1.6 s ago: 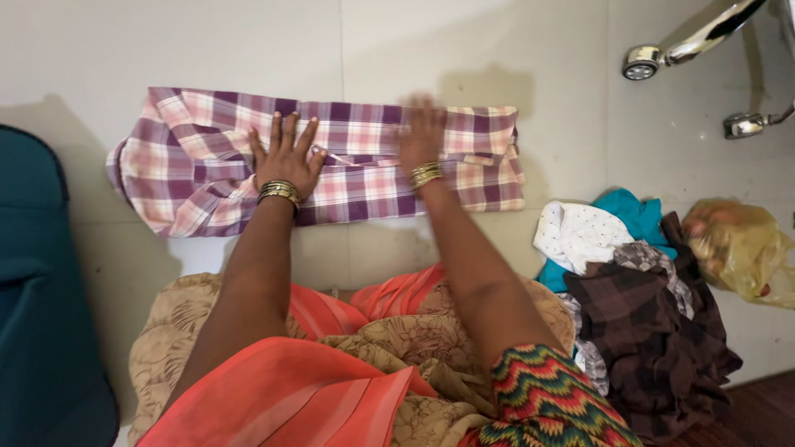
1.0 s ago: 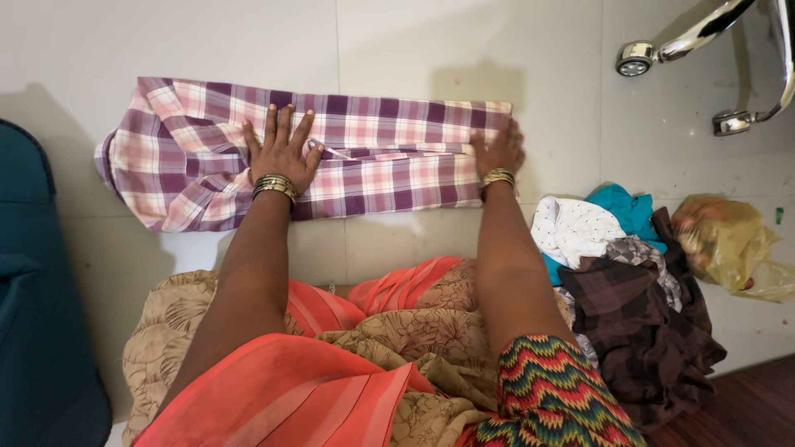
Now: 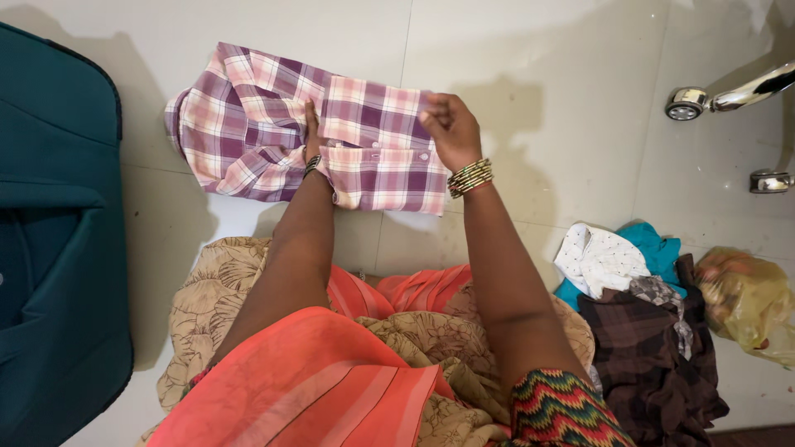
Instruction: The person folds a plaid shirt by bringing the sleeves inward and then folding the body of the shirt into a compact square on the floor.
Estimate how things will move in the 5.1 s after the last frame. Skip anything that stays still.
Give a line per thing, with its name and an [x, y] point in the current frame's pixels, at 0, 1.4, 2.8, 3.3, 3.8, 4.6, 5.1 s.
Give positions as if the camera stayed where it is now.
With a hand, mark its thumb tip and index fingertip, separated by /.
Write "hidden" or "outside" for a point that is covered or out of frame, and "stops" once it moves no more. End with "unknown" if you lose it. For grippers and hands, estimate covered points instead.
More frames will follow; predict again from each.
purple and pink plaid shirt: [308, 134] [396, 109] [440, 127] [455, 141] [438, 149] [438, 158] [418, 174]
left hand: [362, 137]/[361, 103] [319, 122]/[303, 98] [374, 191]/[380, 147] [420, 250]/[425, 212] [374, 210]/[372, 179] [399, 186]/[409, 156] [385, 225]/[388, 192]
right hand: [421, 114]/[428, 97] [355, 198]/[350, 158] [442, 213]/[445, 156] [432, 169]/[486, 137] [435, 230]/[431, 172] [410, 179]/[424, 134] [403, 208]/[409, 167]

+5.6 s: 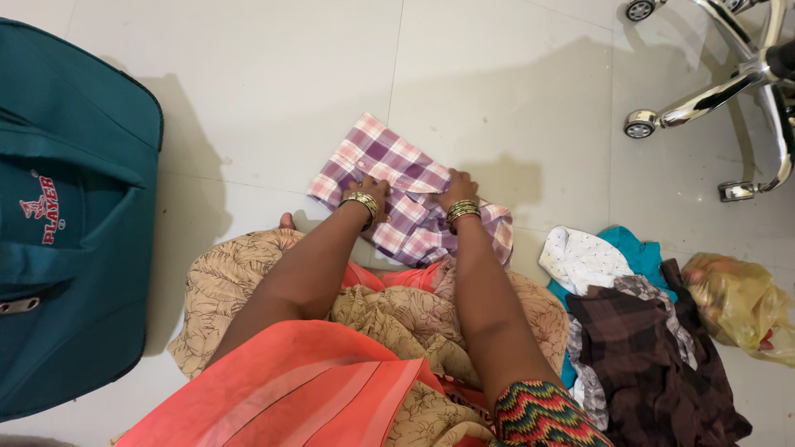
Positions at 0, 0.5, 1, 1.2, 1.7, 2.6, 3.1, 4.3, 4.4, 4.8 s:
purple and pink plaid shirt: [410, 194] [398, 180] [396, 180] [395, 180] [391, 179] [392, 187] [393, 189] [394, 183] stops
left hand: [390, 223]/[388, 191] [376, 184]/[375, 167] [378, 173]/[373, 170] [376, 173]/[371, 174] [377, 161]/[376, 166] [378, 169]/[379, 171] [378, 169]/[379, 174] [377, 168]/[369, 167] stops
right hand: [429, 198]/[449, 170] [432, 175]/[423, 162] [386, 175]/[386, 166] [385, 173]/[384, 166] [390, 161]/[388, 159] [392, 170]/[388, 171] [385, 175]/[387, 178] [385, 173]/[385, 170] stops

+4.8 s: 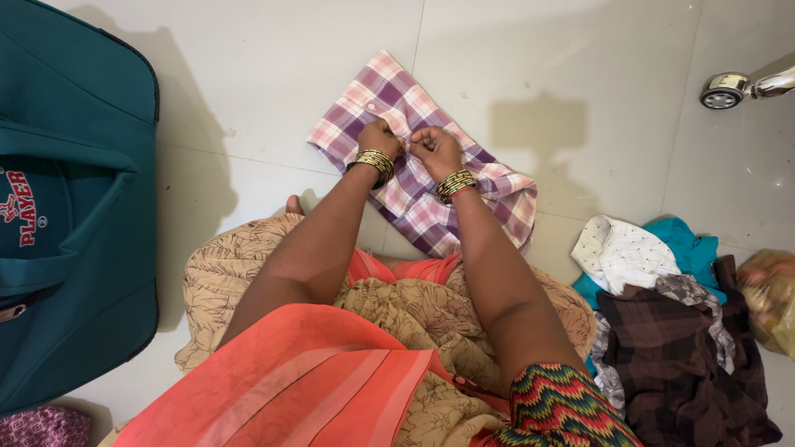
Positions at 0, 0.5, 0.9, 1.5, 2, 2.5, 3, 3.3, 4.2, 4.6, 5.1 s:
left hand: [403, 138]/[395, 139] [402, 135]/[403, 137] [402, 141]/[404, 137] [404, 143]/[403, 138] [404, 145]/[403, 146] [400, 140]/[392, 136] [400, 139]/[380, 120] [400, 138]/[380, 114] [418, 179]/[382, 144] [402, 177]/[376, 114] [423, 243]/[412, 214]
right hand: [409, 146]/[413, 141] [411, 143]/[413, 137] [414, 142]/[414, 138] [414, 144]/[414, 141] [412, 149]/[414, 148] [408, 149]/[413, 149] [406, 150]/[411, 149] [410, 146]/[412, 146] [461, 137]/[475, 130] [455, 138]/[460, 123] [513, 179]/[529, 166]

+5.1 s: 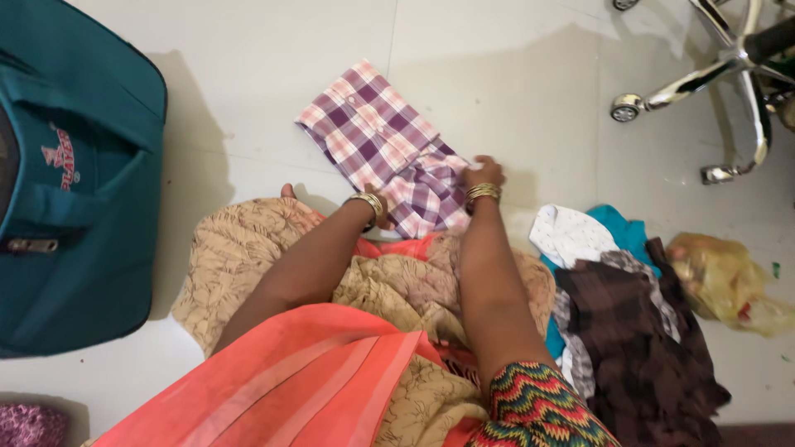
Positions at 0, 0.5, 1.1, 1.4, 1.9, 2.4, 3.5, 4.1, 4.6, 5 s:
purple and pink plaid shirt: [391, 151] [401, 157] [407, 146] [379, 135] [384, 151] [373, 154] [368, 125] [369, 126] [371, 150] [363, 146]
left hand: [390, 232]/[379, 209] [321, 147]/[312, 131] [314, 104]/[306, 105] [320, 100]/[314, 103] [325, 110]/[317, 116] [336, 139]/[306, 132] [320, 100]/[317, 97] [328, 102]/[315, 93] [348, 140]/[333, 120] [359, 166]/[353, 160]
right hand: [465, 172]/[477, 161] [450, 201]/[471, 203] [509, 126]/[507, 121] [407, 67]/[419, 58] [385, 189]/[401, 160] [433, 158]/[437, 143] [415, 110]/[423, 109] [404, 111]/[411, 108] [418, 140]/[428, 139] [397, 141]/[402, 140]

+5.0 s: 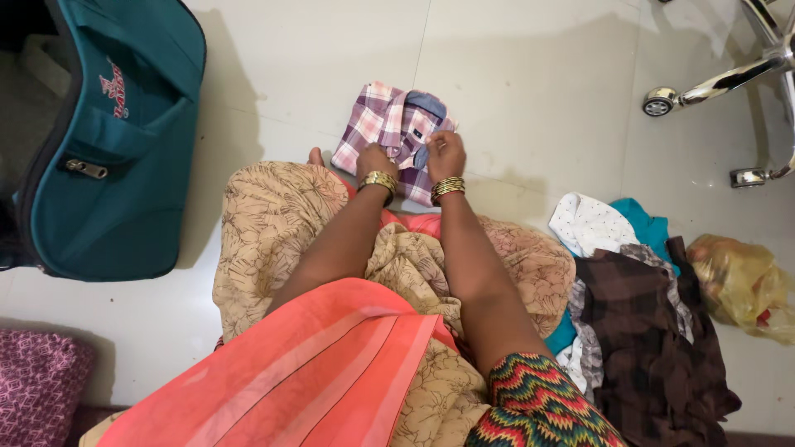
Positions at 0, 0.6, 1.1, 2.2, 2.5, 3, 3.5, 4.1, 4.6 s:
left hand: [389, 162]/[383, 156] [403, 176]/[386, 165] [403, 185]/[389, 165] [399, 176]/[401, 154] [400, 179]/[399, 154] [407, 184]/[401, 159] [394, 177]/[403, 152] [394, 179]/[401, 157] [366, 148]/[326, 141]
right hand: [428, 141]/[433, 140] [411, 145]/[411, 141] [420, 160]/[415, 154] [411, 178]/[414, 162] [410, 180]/[409, 155] [408, 190]/[408, 159] [437, 159]/[435, 159] [439, 148]/[445, 138] [432, 172]/[439, 172]

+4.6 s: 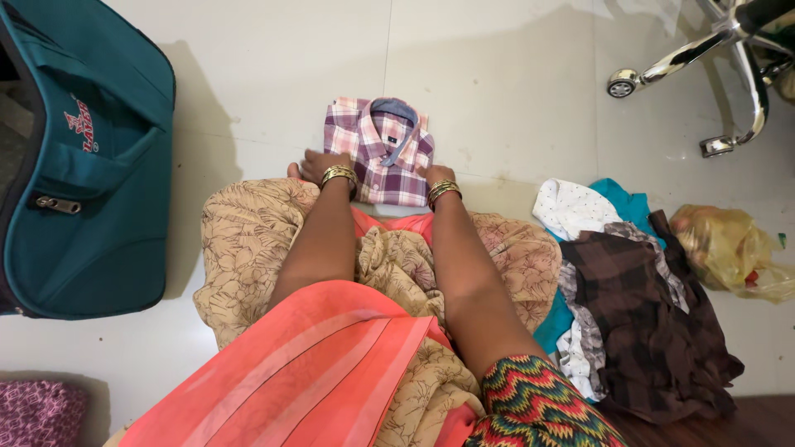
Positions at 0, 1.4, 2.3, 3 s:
purple and pink plaid shirt: [378, 151] [382, 147] [393, 116] outside
left hand: [345, 154]/[305, 151] [384, 175]/[362, 168] [366, 141]/[361, 135] outside
right hand: [414, 171]/[421, 170] [403, 158]/[395, 165] [408, 165]/[412, 165] [400, 175]/[405, 172]

